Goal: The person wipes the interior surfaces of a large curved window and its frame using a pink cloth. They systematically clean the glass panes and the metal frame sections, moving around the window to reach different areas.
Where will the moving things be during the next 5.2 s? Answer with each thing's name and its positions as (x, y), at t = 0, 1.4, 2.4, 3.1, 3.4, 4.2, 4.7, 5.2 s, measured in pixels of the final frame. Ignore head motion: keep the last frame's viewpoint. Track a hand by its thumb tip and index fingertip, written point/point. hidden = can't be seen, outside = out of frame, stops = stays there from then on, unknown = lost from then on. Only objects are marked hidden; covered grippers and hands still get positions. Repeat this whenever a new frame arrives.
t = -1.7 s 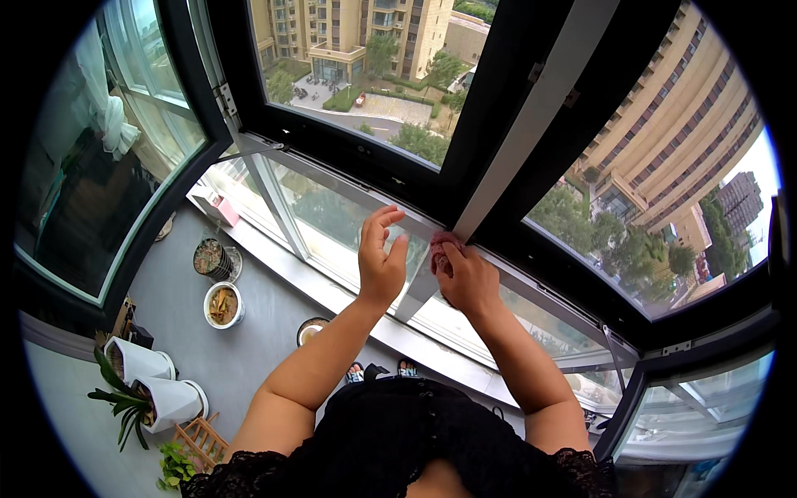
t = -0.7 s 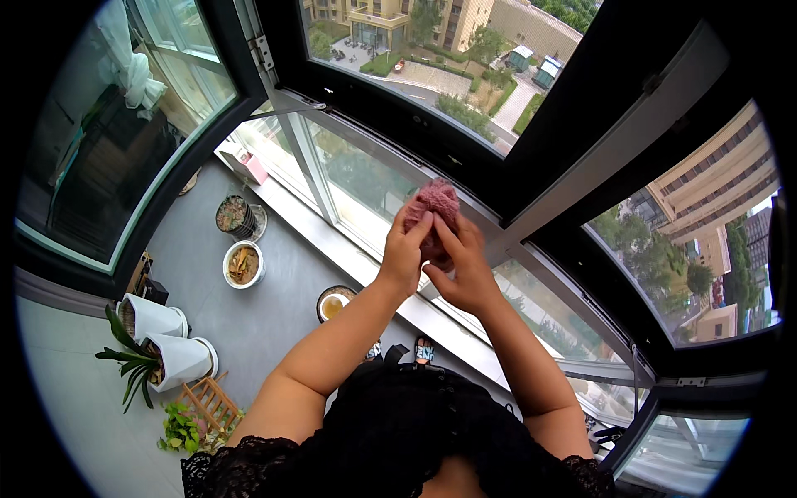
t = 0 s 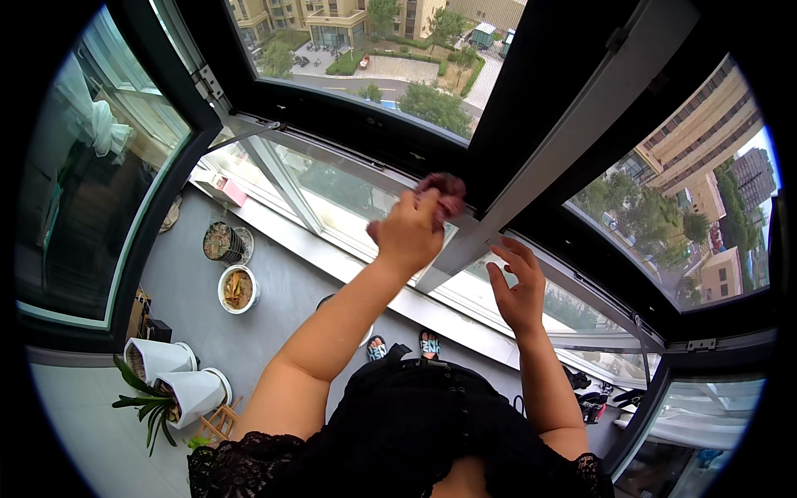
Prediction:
pink fluffy cloth: (441, 199) (426, 157) (505, 188) (551, 117) (555, 119) (575, 120) (603, 101) (569, 135)
left hand: (435, 223)/(437, 191) (433, 169)/(427, 158) (494, 201)/(519, 165) (555, 148)/(569, 122) (541, 143)/(550, 125) (581, 95)/(600, 76) (587, 116)/(610, 91) (551, 156)/(585, 138)
right hand: (491, 266)/(494, 248) (484, 276)/(484, 260) (489, 287)/(489, 273) (488, 312)/(490, 299) (492, 306)/(493, 294) (497, 281)/(497, 269) (591, 178)/(621, 148) (582, 164)/(590, 130)

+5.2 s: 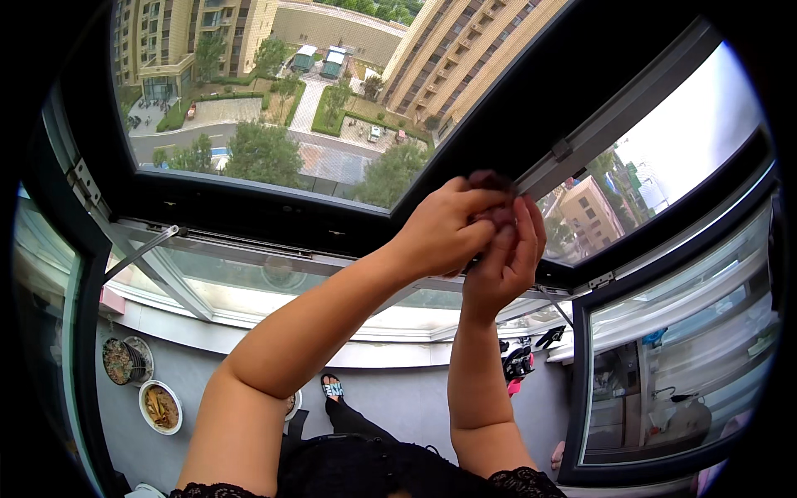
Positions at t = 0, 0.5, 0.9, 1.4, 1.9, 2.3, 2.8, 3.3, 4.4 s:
pink fluffy cloth: (496, 202) (407, 259) (360, 276) (358, 312) (317, 327) (368, 350) (382, 298) (324, 244) (287, 294)
left hand: (490, 225)/(504, 199) (413, 286)/(411, 278) (408, 290)/(405, 284) (351, 287)/(369, 279) (280, 311)/(314, 298) (340, 368)/(340, 346) (265, 344)/(265, 316) (249, 382)/(247, 367) (189, 464)/(188, 459)
right hand: (513, 226)/(516, 199) (489, 253)/(513, 233) (480, 254)/(504, 233) (456, 287)/(475, 266) (324, 355)/(339, 304) (407, 288)/(390, 292) (375, 303)/(391, 284) (308, 295)/(319, 280) (271, 289)/(259, 283)

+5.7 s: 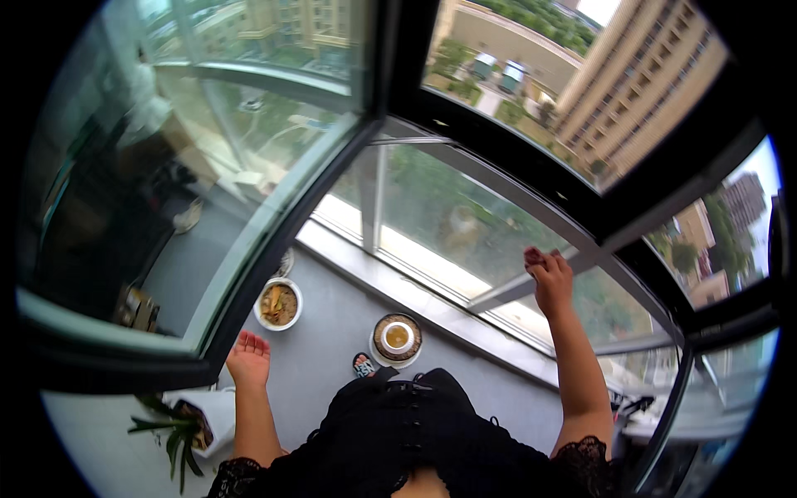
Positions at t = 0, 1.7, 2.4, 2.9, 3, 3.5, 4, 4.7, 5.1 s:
pink fluffy cloth: (536, 258) (139, 406) hidden hidden hidden hidden hidden (290, 94) (246, 252)
hinged glass window sash: (199, 156) (185, 73) outside outside outside (123, 51) (123, 21) (128, 86) (133, 105)
left hand: (228, 336)/(242, 334) (94, 394)/(76, 334) unknown
right hand: (536, 276)/(532, 271) (143, 408)/(127, 421) unknown

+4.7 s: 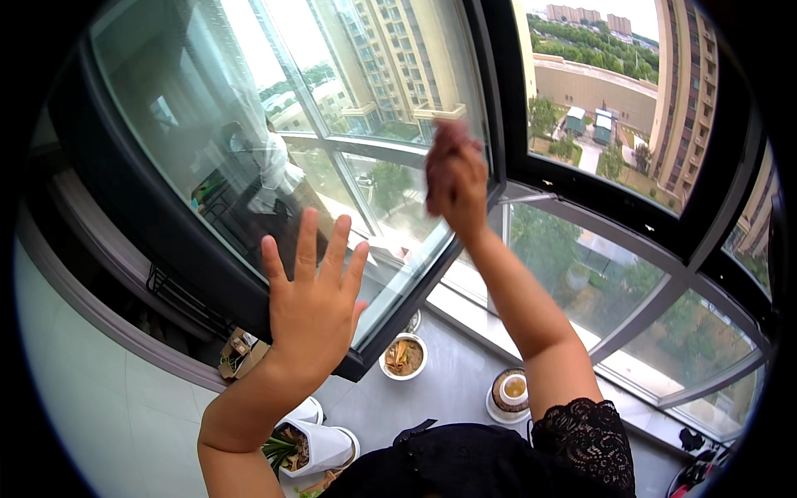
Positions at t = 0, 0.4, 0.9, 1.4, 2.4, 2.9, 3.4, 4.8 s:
pink fluffy cloth: (445, 162) (410, 276) (461, 254) (479, 240) (414, 306) (367, 379) (383, 370) (465, 228)
hinged glass window sash: (293, 143) (344, 160) (380, 148) (405, 146) (334, 250) (331, 271) (332, 222) (459, 203)
left hand: (358, 302)/(360, 250) (374, 354)/(377, 310) (372, 354)/(370, 322) (375, 348)/(367, 321) (314, 346)/(267, 338) (317, 340)/(241, 322) (300, 341)/(238, 322) (435, 307)/(462, 271)
right hand: (442, 180)/(443, 169) (402, 286)/(407, 267) (473, 232)/(472, 228) (489, 209)/(486, 209) (406, 324)/(417, 308) (380, 359)/(385, 346) (389, 355)/(384, 343) (472, 218)/(463, 211)

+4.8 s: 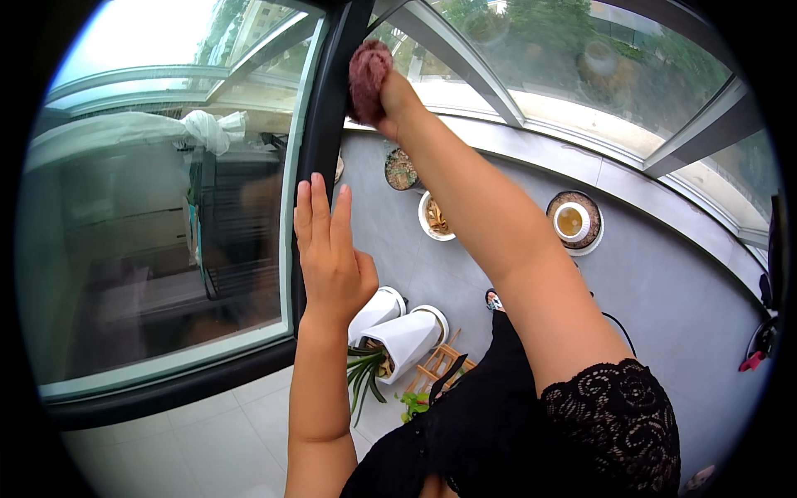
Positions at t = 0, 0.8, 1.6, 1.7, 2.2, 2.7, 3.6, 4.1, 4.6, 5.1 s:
pink fluffy cloth: (367, 82) (337, 344) (335, 349) (312, 326) (275, 325) (202, 385) (121, 451) hidden (67, 416) (257, 376)
hinged glass window sash: (181, 193) (213, 341) (204, 345) (204, 345) (204, 345) (204, 345) hidden (49, 372) (64, 386) (85, 364)
left hand: (343, 247)/(341, 186) (292, 402)/(272, 389) (321, 332)/(327, 319) (296, 321)/(300, 308) (291, 351)/(274, 329) (239, 415)/(203, 401) (143, 394)/(117, 393) (148, 411)/(125, 411) (150, 417)/(125, 417) (170, 379)/(149, 377)
right hand: (368, 64)/(348, 66) (330, 339)/(327, 339) (336, 367)/(337, 343) (344, 381)/(338, 359) (285, 428)/(250, 431) (239, 424)/(217, 429) (122, 450)/(112, 463) unknown

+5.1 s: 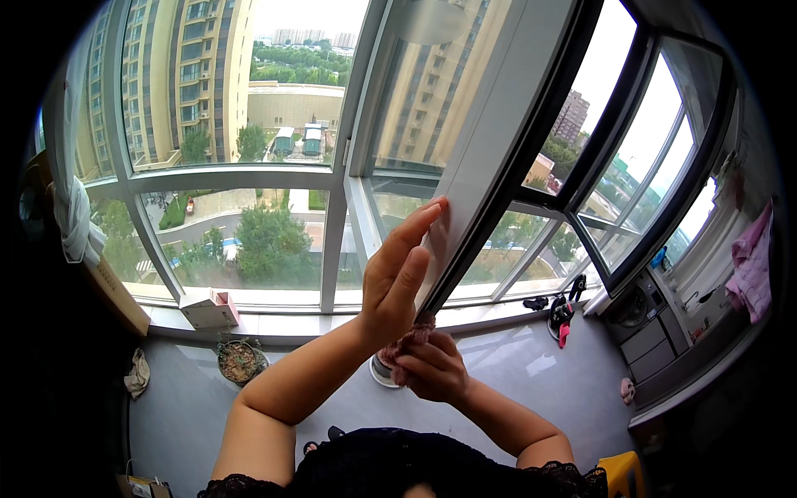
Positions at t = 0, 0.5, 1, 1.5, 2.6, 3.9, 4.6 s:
pink fluffy cloth: (405, 349) (422, 319) (396, 246) (499, 162) outside hidden outside
hinged glass window sash: (455, 106) (418, 114) (425, 74) (425, 74) (439, 37) (466, 35) (443, 33)
left hand: (416, 251)/(431, 204) (353, 288)/(370, 245) (368, 311)/(398, 214) (518, 188)/(507, 97) outside unknown
right hand: (402, 363)/(405, 352) (411, 342)/(410, 332) (374, 289)/(375, 266) (530, 243)/(587, 198) (464, 153)/(567, 94) (456, 163)/(554, 105) (459, 159)/(561, 94)

